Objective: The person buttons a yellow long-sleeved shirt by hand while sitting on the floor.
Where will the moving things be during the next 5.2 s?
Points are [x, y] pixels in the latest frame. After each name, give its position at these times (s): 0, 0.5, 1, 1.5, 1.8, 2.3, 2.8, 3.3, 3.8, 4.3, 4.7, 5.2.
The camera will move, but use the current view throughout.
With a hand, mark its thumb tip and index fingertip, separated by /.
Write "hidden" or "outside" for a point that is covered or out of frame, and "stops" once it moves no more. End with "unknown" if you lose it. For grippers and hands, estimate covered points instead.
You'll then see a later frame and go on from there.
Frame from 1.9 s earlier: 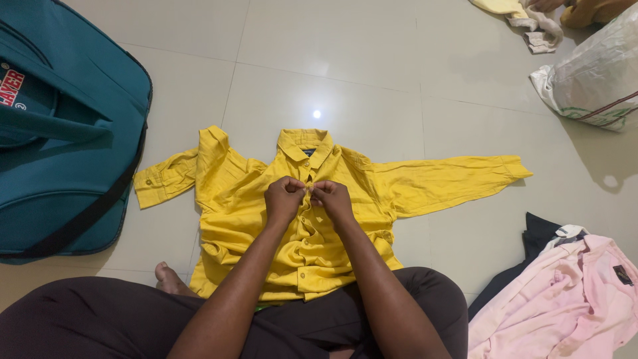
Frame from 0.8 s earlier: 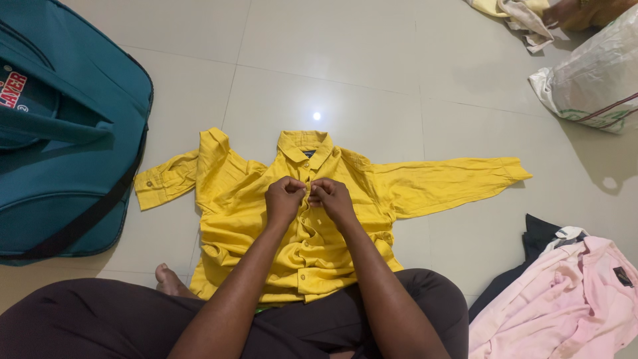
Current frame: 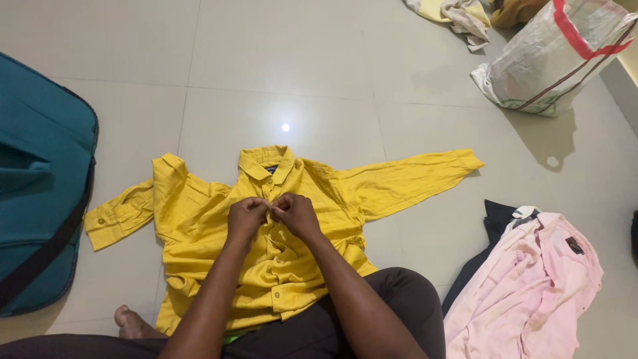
yellow long-sleeved shirt: [271, 237] [271, 234] [270, 238] [271, 227] [261, 215] [255, 198] [278, 197] [287, 192] [236, 218] [257, 230] [268, 152] [270, 151]
left hand: [267, 204]/[269, 204] [267, 201]/[265, 199] [267, 205]/[262, 201] [268, 215]/[259, 187] [239, 182]/[226, 160] [224, 158]/[200, 142] [188, 230]/[180, 207] [173, 243]/[169, 220] outside [27, 81]/outside [206, 198]/[194, 174] [307, 231]/[309, 218]
right hand: [273, 208]/[276, 209] [275, 206]/[276, 204] [271, 207]/[271, 202] [403, 193]/[416, 178] [340, 235]/[358, 202] [322, 219]/[316, 189] [329, 222]/[336, 195] [316, 225]/[312, 221] [328, 320]/[320, 286] [387, 172]/[399, 153] [361, 205]/[373, 186] [368, 187]/[376, 180]

